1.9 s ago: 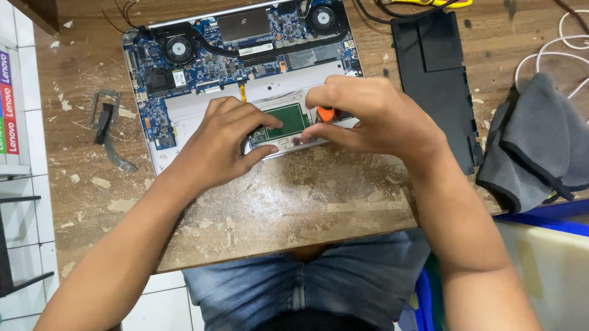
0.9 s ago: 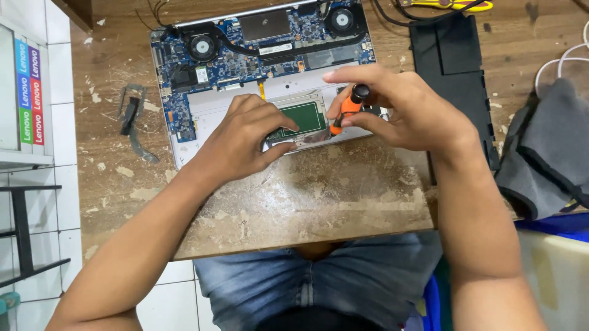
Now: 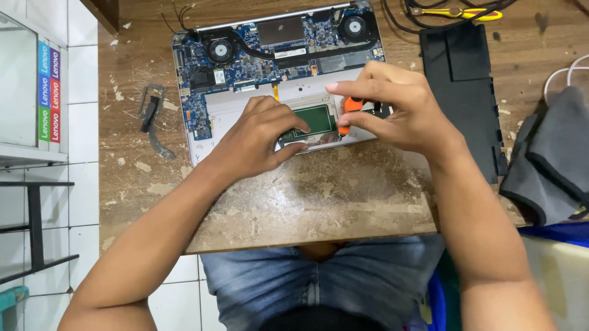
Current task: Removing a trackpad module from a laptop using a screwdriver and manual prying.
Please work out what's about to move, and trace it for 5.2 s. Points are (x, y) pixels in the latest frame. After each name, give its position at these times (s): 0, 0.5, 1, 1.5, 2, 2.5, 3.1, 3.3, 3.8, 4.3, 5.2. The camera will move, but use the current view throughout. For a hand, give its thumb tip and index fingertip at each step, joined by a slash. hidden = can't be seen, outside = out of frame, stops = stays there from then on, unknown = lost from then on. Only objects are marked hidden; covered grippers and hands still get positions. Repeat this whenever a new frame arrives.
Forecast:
left hand: (305, 152)/(307, 132) (305, 151)/(307, 133) (302, 148)/(304, 132) (306, 147)/(307, 132) (311, 150)/(328, 143) (325, 160)/(330, 145) (327, 170)/(333, 142) stops
right hand: (338, 118)/(332, 87) (339, 120)/(334, 74) (349, 100)/(334, 72) (350, 102)/(336, 79) (333, 118)/(331, 87) (335, 120)/(330, 97) (349, 116)/(340, 76) (333, 122)/(331, 93) (330, 119)/(330, 90) (341, 116)/(334, 89) (347, 124)/(337, 92)

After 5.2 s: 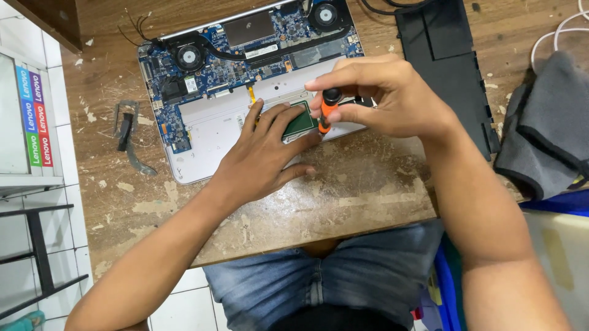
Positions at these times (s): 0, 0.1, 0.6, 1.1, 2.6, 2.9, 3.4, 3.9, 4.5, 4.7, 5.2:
right hand: (324, 120)/(309, 88) (331, 110)/(309, 87) (324, 105)/(306, 83) (312, 115)/(301, 83) (325, 113)/(306, 81) (311, 117)/(300, 94) (315, 114)/(304, 85) (315, 111)/(306, 73) (321, 120)/(314, 89) (321, 113)/(312, 75) (318, 116)/(307, 96)

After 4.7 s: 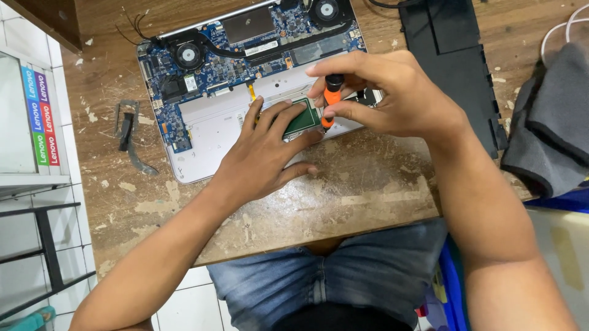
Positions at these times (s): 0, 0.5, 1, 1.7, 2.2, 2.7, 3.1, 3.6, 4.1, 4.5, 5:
right hand: (321, 111)/(311, 72) (318, 114)/(306, 93) (325, 102)/(311, 78) (329, 106)/(303, 80) (326, 114)/(300, 81) (325, 112)/(301, 72) (327, 107)/(301, 76) (323, 107)/(301, 72) (329, 102)/(302, 74) (324, 107)/(300, 78) (328, 116)/(301, 92)

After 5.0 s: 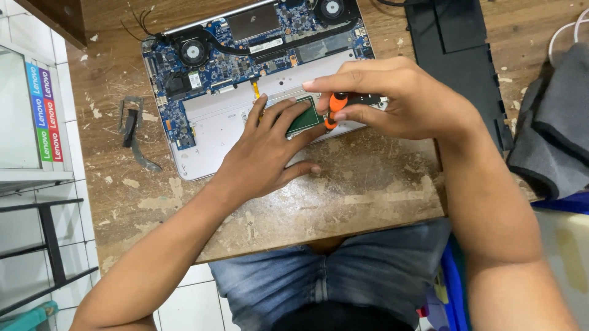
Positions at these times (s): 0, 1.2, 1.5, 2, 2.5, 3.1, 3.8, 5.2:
orange and black screwdriver: (336, 107) (329, 104) (329, 99) (337, 81) (335, 76) (328, 88) (324, 93) (328, 90)
left hand: (320, 169)/(327, 126) (321, 169)/(327, 125) (321, 169)/(326, 126) (318, 155)/(319, 128) (311, 139)/(302, 133) (289, 116)/(281, 115) (273, 91)/(269, 90) (266, 87)/(278, 79)
right hand: (334, 114)/(307, 90) (329, 110)/(302, 81) (328, 106)/(303, 72) (331, 89)/(325, 35) (331, 77)/(338, 22) (319, 101)/(319, 49) (314, 104)/(317, 55) (319, 103)/(325, 49)

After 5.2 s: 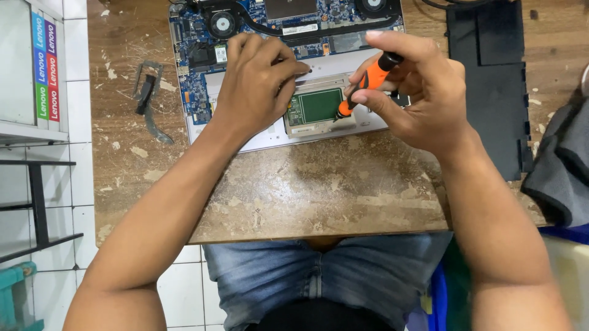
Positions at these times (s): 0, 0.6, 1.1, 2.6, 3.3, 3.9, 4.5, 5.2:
orange and black screwdriver: (367, 85) (364, 84) (355, 91) (382, 75) (380, 65) (357, 83) (366, 80) (372, 77)
left hand: (293, 74)/(307, 67) (289, 74)/(305, 67) (290, 74)/(303, 68) (295, 105)/(304, 95) (311, 118)/(311, 102) (303, 103)/(308, 104) (316, 126)/(315, 112) (315, 144)/(316, 122)
right hand: (353, 97)/(374, 41) (351, 96)/(370, 42) (340, 103)/(352, 54) (366, 84)/(399, 27) (368, 66)/(401, 15) (344, 96)/(360, 43) (352, 90)/(369, 38) (358, 84)/(375, 33)

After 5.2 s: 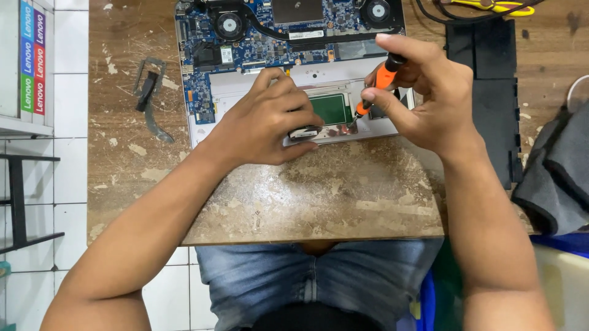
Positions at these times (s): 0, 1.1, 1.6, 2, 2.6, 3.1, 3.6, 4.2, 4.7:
orange and black screwdriver: (378, 85) (384, 84) (387, 85) (388, 75) (385, 80) (386, 85) (387, 84) (372, 91) (390, 82)
trackpad module with green circuit board: (322, 111) (322, 111) (322, 117) (325, 124) (332, 135) (336, 138) (338, 148) (340, 150) (345, 151)
left hand: (318, 148)/(319, 126) (321, 142)/(321, 132) (324, 144)/(321, 131) (320, 155)/(313, 146) (320, 156)/(319, 154) (328, 158)/(322, 156) (324, 175)/(331, 143) (323, 181)/(332, 133) (326, 181)/(340, 134)
right hand: (364, 90)/(384, 43) (366, 90)/(392, 39) (369, 95)/(397, 39) (373, 79)/(411, 27) (367, 87)/(402, 35) (367, 93)/(406, 37) (368, 93)/(403, 40) (356, 97)/(380, 55) (378, 83)/(412, 33)

